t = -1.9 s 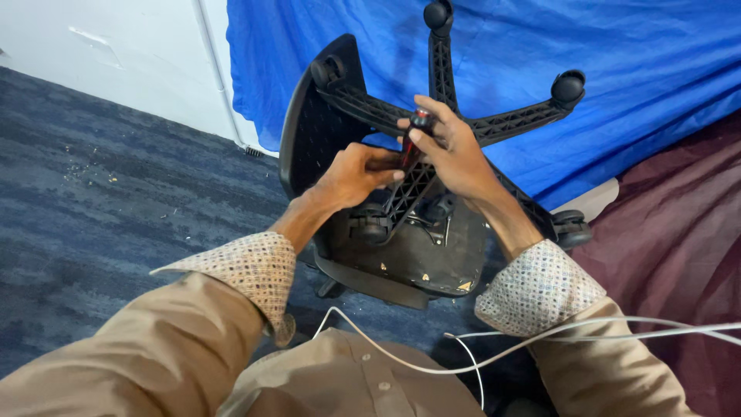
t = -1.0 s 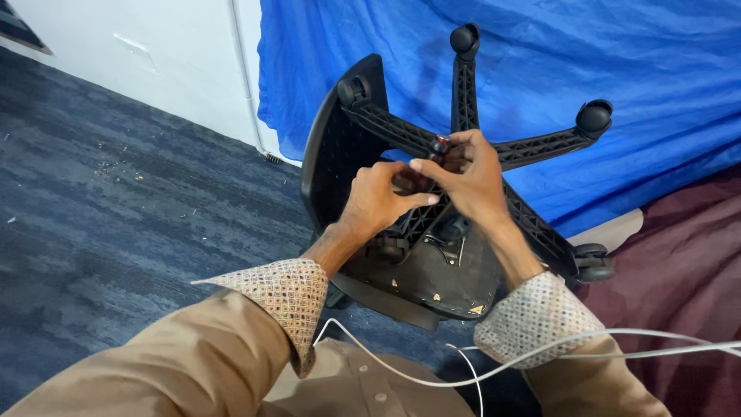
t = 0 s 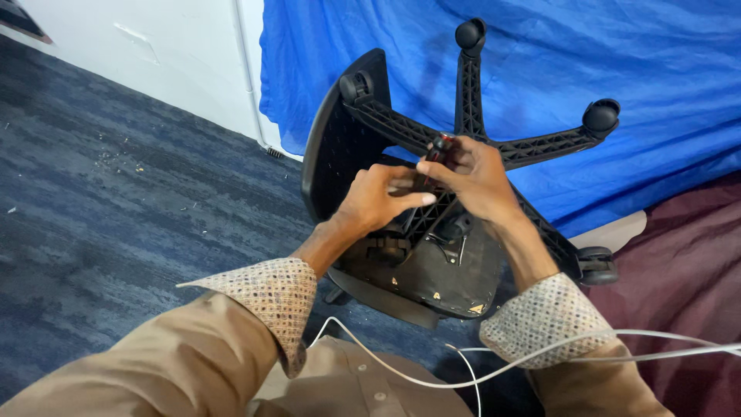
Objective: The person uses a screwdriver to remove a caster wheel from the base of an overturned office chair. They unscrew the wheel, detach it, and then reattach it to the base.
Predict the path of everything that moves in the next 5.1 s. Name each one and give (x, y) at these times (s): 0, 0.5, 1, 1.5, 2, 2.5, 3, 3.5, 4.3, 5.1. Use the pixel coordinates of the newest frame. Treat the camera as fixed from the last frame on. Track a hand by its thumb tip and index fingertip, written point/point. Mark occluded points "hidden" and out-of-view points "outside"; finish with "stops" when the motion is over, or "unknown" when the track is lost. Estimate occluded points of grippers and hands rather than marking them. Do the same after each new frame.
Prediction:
right hand: (426, 163)/(432, 147) (430, 161)/(435, 135) (433, 167)/(433, 137) (432, 162)/(430, 135) (427, 164)/(428, 134) (430, 154)/(432, 129) (424, 157)/(432, 133) (429, 161)/(438, 142) (425, 159)/(441, 140) (425, 153)/(434, 139)

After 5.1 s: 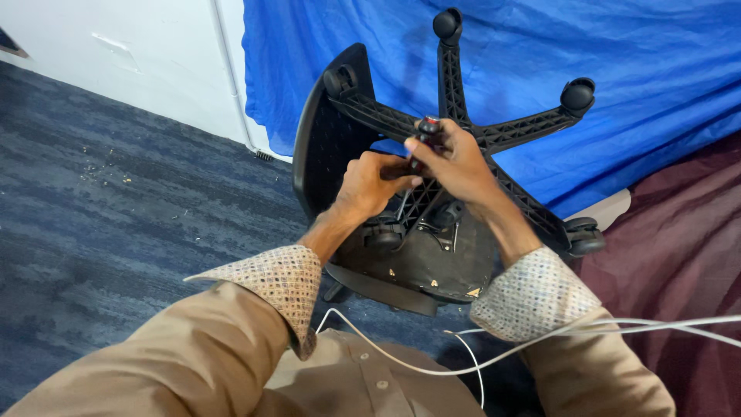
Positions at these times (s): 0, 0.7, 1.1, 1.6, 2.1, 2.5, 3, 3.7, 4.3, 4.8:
left hand: (418, 181)/(408, 167) (418, 178)/(411, 163) (419, 183)/(407, 166) (419, 186)/(407, 169) (415, 179)/(403, 166) (422, 178)/(401, 161) (425, 186)/(407, 173) (415, 223)/(395, 195) (397, 223)/(381, 218) (400, 226)/(398, 240)

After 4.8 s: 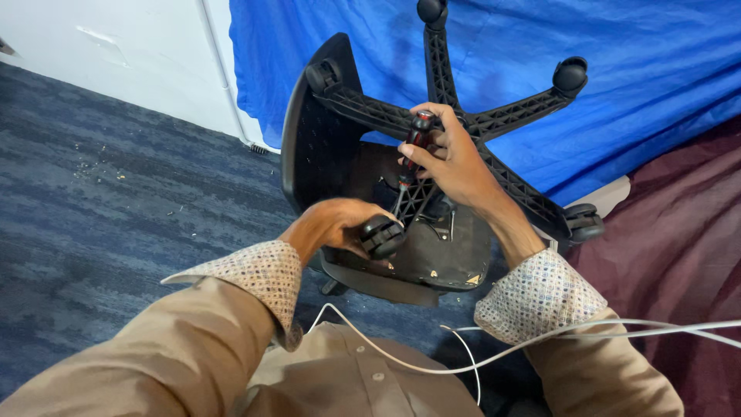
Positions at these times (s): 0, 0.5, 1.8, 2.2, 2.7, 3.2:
red and black screwdriver: (413, 151) (408, 142) (387, 121) (384, 115) (385, 113) (376, 110)
left hand: (396, 221)/(395, 235) (363, 196)/(375, 212) (377, 159)/(362, 131) (381, 135)/(373, 120) (393, 133)/(378, 125) (377, 135)/(368, 121)
right hand: (404, 149)/(412, 116) (401, 138)/(416, 101) (379, 113)/(399, 87) (393, 96)/(394, 69) (389, 96)/(390, 73) (377, 95)/(375, 71)

